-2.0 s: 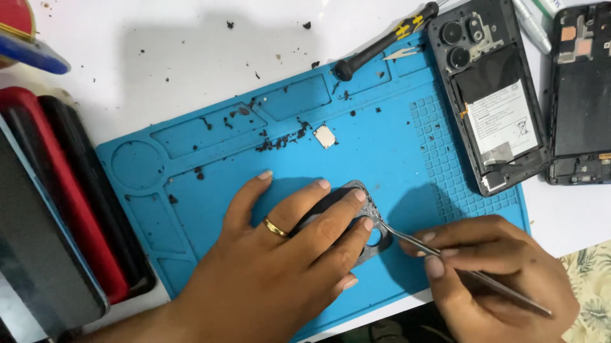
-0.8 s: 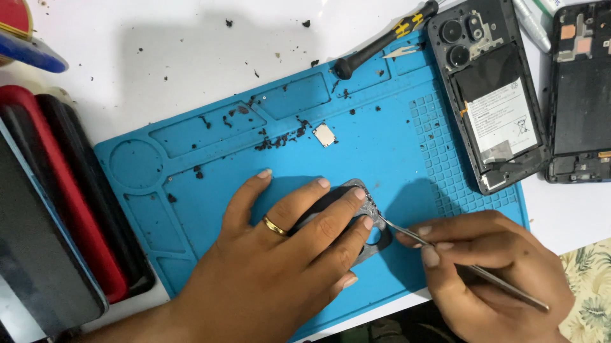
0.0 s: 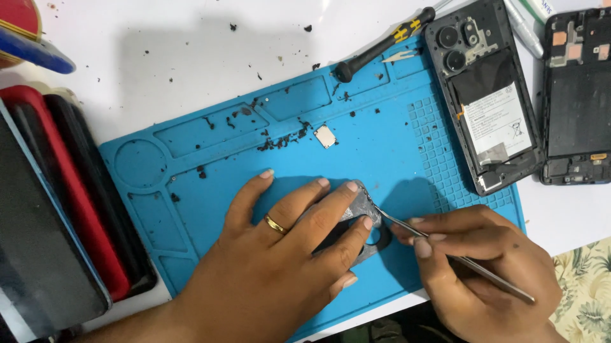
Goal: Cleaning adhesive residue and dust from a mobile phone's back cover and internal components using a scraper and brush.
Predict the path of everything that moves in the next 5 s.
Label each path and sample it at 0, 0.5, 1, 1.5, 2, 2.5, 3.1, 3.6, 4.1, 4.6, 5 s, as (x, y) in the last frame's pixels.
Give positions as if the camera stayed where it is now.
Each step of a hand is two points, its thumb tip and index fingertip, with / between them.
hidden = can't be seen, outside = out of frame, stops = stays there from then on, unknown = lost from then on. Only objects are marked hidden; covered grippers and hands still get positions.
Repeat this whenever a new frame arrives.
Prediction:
curved metal tweezers: (453, 254) (466, 258) (456, 252) (460, 250) (468, 247) (457, 264) (438, 246) (454, 253) (477, 257) (450, 241) (465, 255)
left hand: (346, 282)/(365, 227) (345, 281)/(364, 227) (346, 281)/(365, 226) (346, 280)/(365, 229) (346, 280)/(365, 228) (349, 283)/(364, 236) (350, 279)/(362, 237) stops
right hand: (419, 236)/(431, 248) (433, 244)/(446, 242) (425, 232)/(432, 241) (426, 231)/(438, 241) (435, 225)/(449, 236) (420, 245)/(430, 257) (406, 236)/(404, 236) (411, 229)/(408, 236) (431, 228)/(431, 238) (398, 224)/(410, 226) (412, 226)/(418, 236)

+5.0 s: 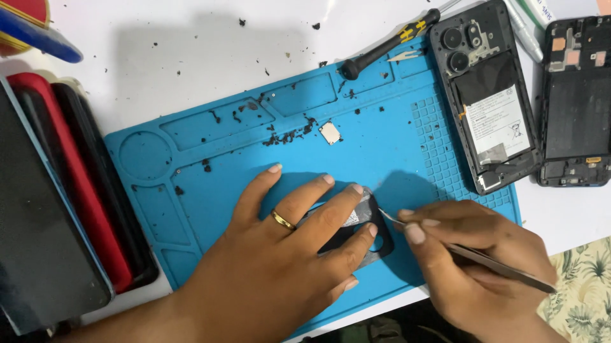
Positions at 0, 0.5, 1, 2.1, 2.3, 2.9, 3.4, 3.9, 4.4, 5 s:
curved metal tweezers: (466, 252) (470, 238) (537, 239) (440, 281) (442, 289) (443, 289) (444, 283) (446, 279) (464, 276) (450, 277)
dark gray phone back cover: (310, 245) (310, 245) (300, 237) (287, 214) stops
left hand: (346, 279)/(364, 236) (345, 281)/(363, 237) (344, 281)/(351, 263) (356, 288)/(354, 257) (358, 288)/(353, 255) (356, 287)/(353, 254) (354, 293)/(355, 254) (355, 288)/(352, 257) (356, 291)/(350, 258) (358, 289)/(358, 253)
right hand: (414, 223)/(419, 233) (415, 214)/(429, 214) (499, 241)/(508, 230) (420, 286)/(422, 285) (426, 293)/(427, 299) (422, 290)/(428, 297) (425, 290)/(424, 286) (429, 284)/(429, 284) (446, 278)/(445, 277) (429, 280)/(434, 286)

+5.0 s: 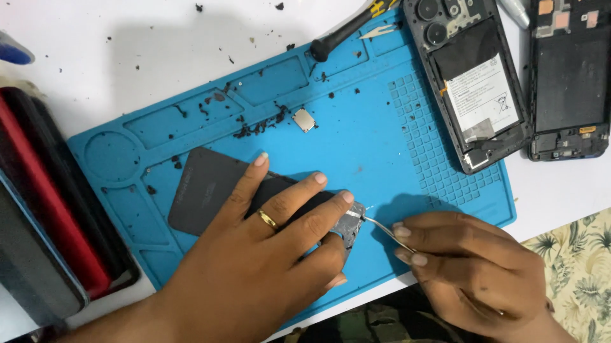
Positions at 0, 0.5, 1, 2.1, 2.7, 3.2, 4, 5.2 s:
curved metal tweezers: (432, 263) (429, 278) (438, 265) (490, 267) (444, 264) (441, 257) (463, 257) (474, 251)
left hand: (342, 281)/(337, 245) (344, 275)/(332, 250) (343, 287)/(345, 234) (336, 273)/(357, 242) (337, 258)/(350, 236) (338, 253)/(344, 234) (332, 260)/(343, 234) (323, 256)/(343, 235)
right hand: (412, 267)/(416, 273) (400, 279)/(411, 287) (414, 269)/(418, 269) (452, 271)/(477, 262) (403, 256)/(416, 260) (402, 246)/(416, 257) (421, 251)/(431, 255) (428, 234)/(422, 220)

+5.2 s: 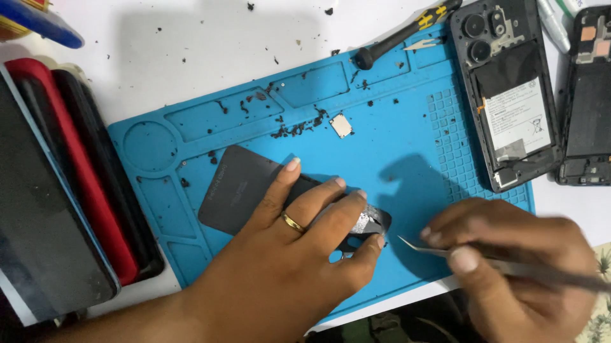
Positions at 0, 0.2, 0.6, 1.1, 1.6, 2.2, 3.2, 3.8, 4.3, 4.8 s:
curved metal tweezers: (511, 269) (456, 280) (419, 240) (488, 252) (482, 236) (465, 226) (461, 245) (515, 240) (420, 242) (398, 238)
dark gray phone back cover: (293, 208) (292, 208) (293, 207) (293, 209) (293, 210) (293, 212) (294, 210) (297, 211) (298, 219) (295, 223)
left hand: (352, 261)/(375, 241) (354, 277)/(373, 243) (326, 277)/(372, 243) (348, 250)/(370, 244) (355, 286)/(354, 242) (359, 290)/(342, 209) (356, 294)/(346, 207) (361, 294)/(342, 208) (364, 276)/(348, 222) (364, 286)/(345, 214)
right hand: (464, 248)/(456, 233) (422, 251)/(397, 220) (409, 213)/(376, 217) (418, 221)/(426, 216) (448, 226)/(426, 211) (434, 231)/(440, 219) (430, 233)/(441, 230) (517, 234)/(503, 205) (401, 216)/(372, 228) (367, 226)/(371, 226)

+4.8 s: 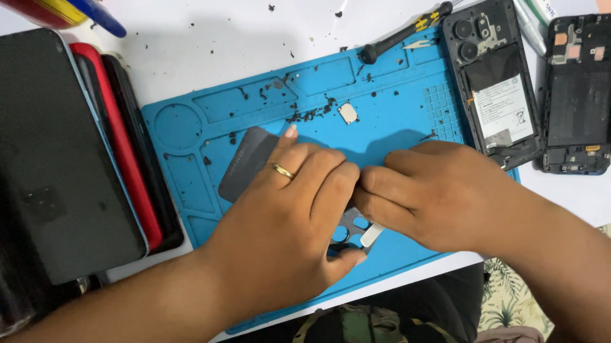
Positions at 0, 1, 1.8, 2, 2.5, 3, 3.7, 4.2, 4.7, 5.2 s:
curved metal tweezers: (396, 208) (404, 192) (416, 198) (428, 202) (459, 198) (446, 186) (436, 175) (455, 157) (448, 186) (447, 187)
left hand: (365, 255)/(349, 182) (363, 238)/(354, 180) (372, 211)/(365, 218) (355, 212)/(366, 219) (332, 191)/(358, 172) (356, 231)/(344, 192) (358, 231)/(349, 193) (355, 230)/(348, 194) stops
right hand: (368, 197)/(372, 200) (385, 183)/(364, 188) (387, 207)/(388, 198) (394, 219)/(406, 205) (440, 208)/(441, 196) (432, 196)/(437, 185) (417, 183)/(419, 178) (437, 158)/(438, 155) (426, 200)/(443, 184) (420, 201)/(440, 188)

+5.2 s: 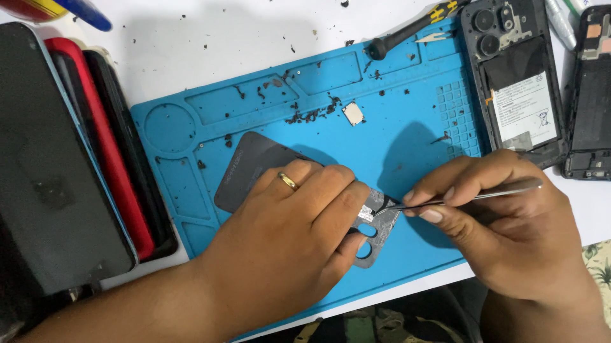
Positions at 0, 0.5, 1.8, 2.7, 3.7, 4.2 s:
curved metal tweezers: (460, 198) (455, 198) (458, 216) (459, 226) (462, 228) (458, 226)
right hand: (430, 212)/(453, 200) (423, 216)/(438, 203) (417, 229)/(430, 224) (404, 234)/(422, 228) (412, 234)/(425, 226) (404, 230)/(418, 230)

